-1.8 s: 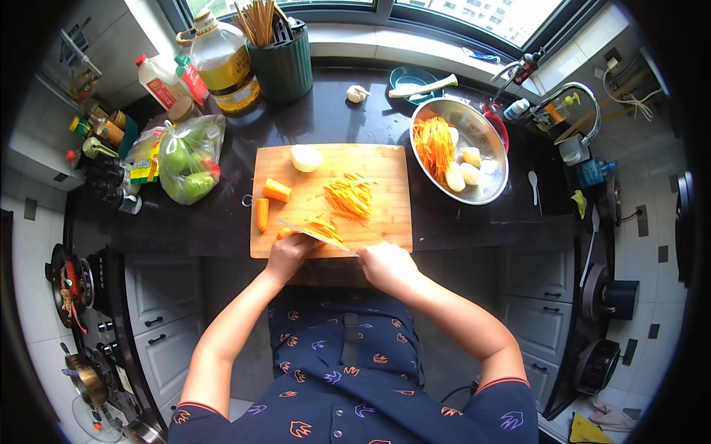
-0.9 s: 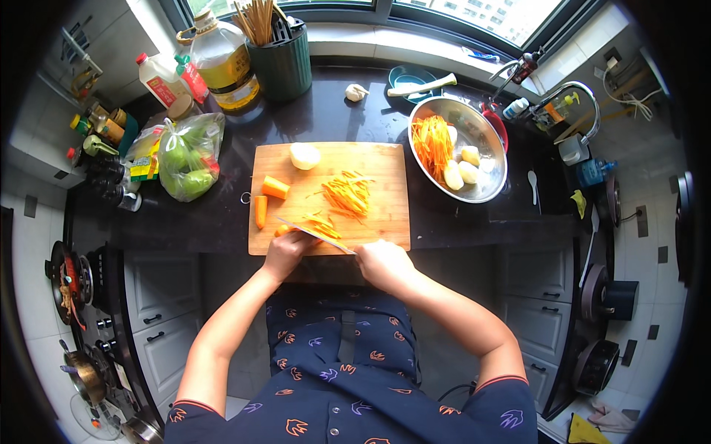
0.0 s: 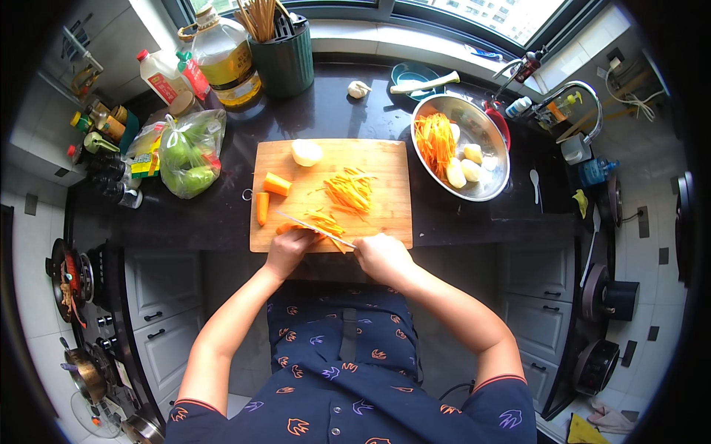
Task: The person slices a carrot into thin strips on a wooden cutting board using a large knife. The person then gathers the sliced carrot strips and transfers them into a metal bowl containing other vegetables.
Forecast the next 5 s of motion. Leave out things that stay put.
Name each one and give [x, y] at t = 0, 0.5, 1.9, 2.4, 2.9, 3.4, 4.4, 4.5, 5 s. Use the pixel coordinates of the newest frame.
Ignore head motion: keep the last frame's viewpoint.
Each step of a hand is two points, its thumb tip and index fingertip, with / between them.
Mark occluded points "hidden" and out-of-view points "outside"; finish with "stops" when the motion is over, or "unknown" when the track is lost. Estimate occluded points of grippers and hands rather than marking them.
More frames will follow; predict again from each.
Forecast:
large cleaver knife: [319, 231] [313, 221] [324, 213] [325, 204] [329, 194] [330, 206] [318, 233] [320, 233] [332, 240]
right hand: [360, 251]/[361, 256] [351, 241]/[354, 243] [356, 245]/[362, 248] [343, 238]/[347, 244] [352, 227]/[356, 229] [355, 239]/[359, 242] [361, 258]/[363, 256] [364, 259]/[367, 258] [370, 260]/[372, 260]

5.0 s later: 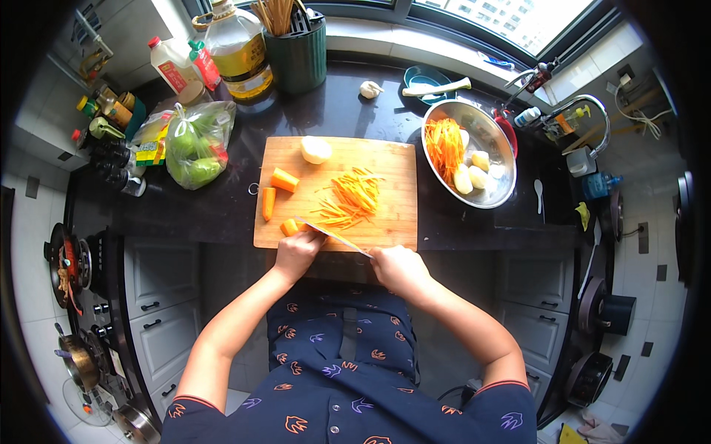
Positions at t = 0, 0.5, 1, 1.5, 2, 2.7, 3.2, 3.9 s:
large cleaver knife: [337, 239] [329, 231] [324, 232] [331, 237] [332, 239] [325, 229] [318, 224] [329, 234]
right hand: [374, 261]/[376, 261] [366, 256]/[368, 257] [362, 256]/[364, 258] [369, 265]/[372, 266] [370, 267]/[372, 268] [361, 262]/[367, 264] [352, 253]/[354, 255] [367, 265]/[370, 267]

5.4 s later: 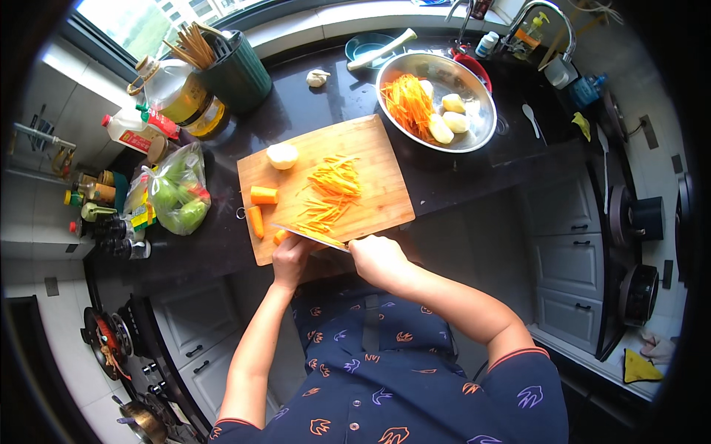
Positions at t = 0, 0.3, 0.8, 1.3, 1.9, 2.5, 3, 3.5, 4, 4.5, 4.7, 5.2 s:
large cleaver knife: [312, 236] [302, 229] [312, 237] [307, 229] [308, 230] [309, 228] [305, 226] [308, 226] [308, 224] [307, 228] [314, 218] [331, 188]
stack of carrot slices: [306, 239] [302, 235] [303, 239] [302, 235] [303, 234] [303, 235] [303, 234] [304, 234] [300, 235] [300, 239] [300, 233] [311, 197]
left hand: [312, 243]/[312, 240] [311, 243]/[311, 239] [311, 244]/[311, 239] [308, 243]/[311, 240] [310, 243]/[310, 240] [308, 243]/[310, 239] [308, 244]/[310, 240] [308, 245]/[311, 239] [307, 250]/[310, 243] [291, 243]/[291, 237] [293, 252]/[293, 241] [304, 220]/[310, 203]
right hand: [359, 256]/[361, 257] [349, 249]/[350, 251] [357, 256]/[361, 257] [349, 252]/[354, 252] [353, 252]/[356, 253] [348, 251]/[355, 250] [346, 247]/[352, 251] [346, 250]/[353, 251] [347, 249]/[356, 251] [345, 252]/[355, 255] [351, 238]/[359, 240] [361, 218]/[365, 215]

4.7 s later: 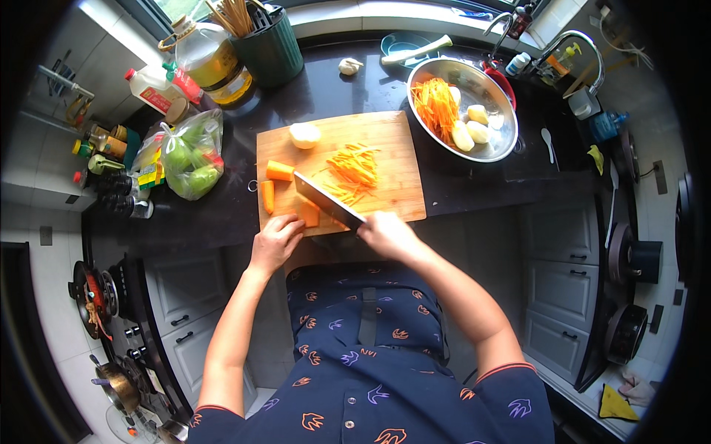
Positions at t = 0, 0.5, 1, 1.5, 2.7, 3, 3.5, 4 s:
large cleaver knife: [327, 202] [349, 175] [360, 188] [352, 198] [367, 198] [368, 212] [381, 187] [377, 188]
stack of carrot slices: [310, 215] [327, 182] [331, 189] [323, 205] [332, 195] [325, 200] stops
left hand: [301, 233]/[302, 222] [316, 203]/[325, 187] [328, 207]/[325, 184] [329, 215]/[311, 199] [336, 208]/[325, 191] [332, 209]/[317, 193] [296, 223]/[280, 206] [305, 232]/[288, 212]
right hand: [361, 228]/[368, 231] [375, 209]/[379, 208] [386, 223]/[390, 222] [383, 233]/[388, 233] [398, 234]/[400, 230] [398, 246]/[402, 248] [405, 226]/[409, 232] [402, 226]/[406, 230]

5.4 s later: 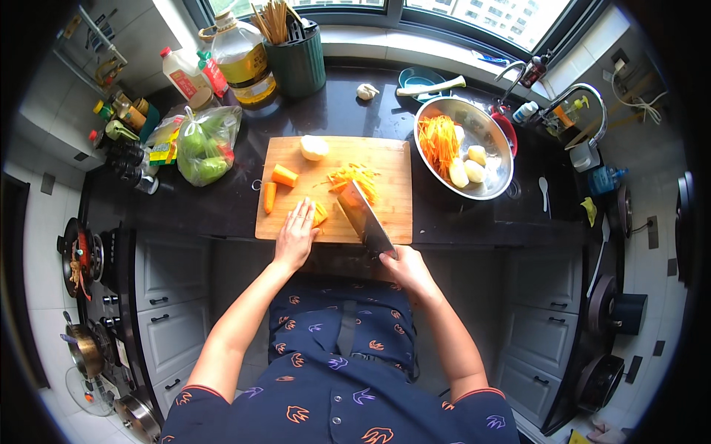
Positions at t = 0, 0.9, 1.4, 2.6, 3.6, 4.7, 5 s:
large cleaver knife: [363, 216] [347, 214] [330, 219] [316, 214] stops
right hand: [382, 255]/[385, 259] [372, 255]/[377, 256] [359, 256]/[362, 255] [349, 248]/[351, 246] stops

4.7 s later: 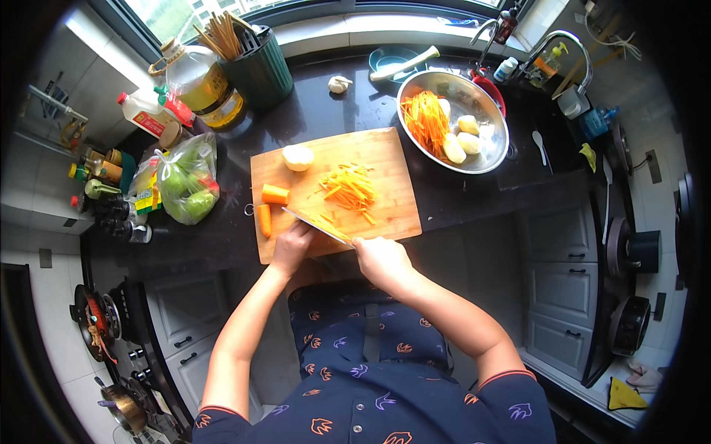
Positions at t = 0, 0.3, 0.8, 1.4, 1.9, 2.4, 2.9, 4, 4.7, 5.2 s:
right hand: [362, 249]/[363, 251] [359, 248]/[361, 250] [357, 250]/[361, 251] [357, 246]/[360, 248] [356, 248]/[358, 251] [355, 248]/[358, 250] [356, 247]/[358, 249] [349, 242]/[354, 245] stops

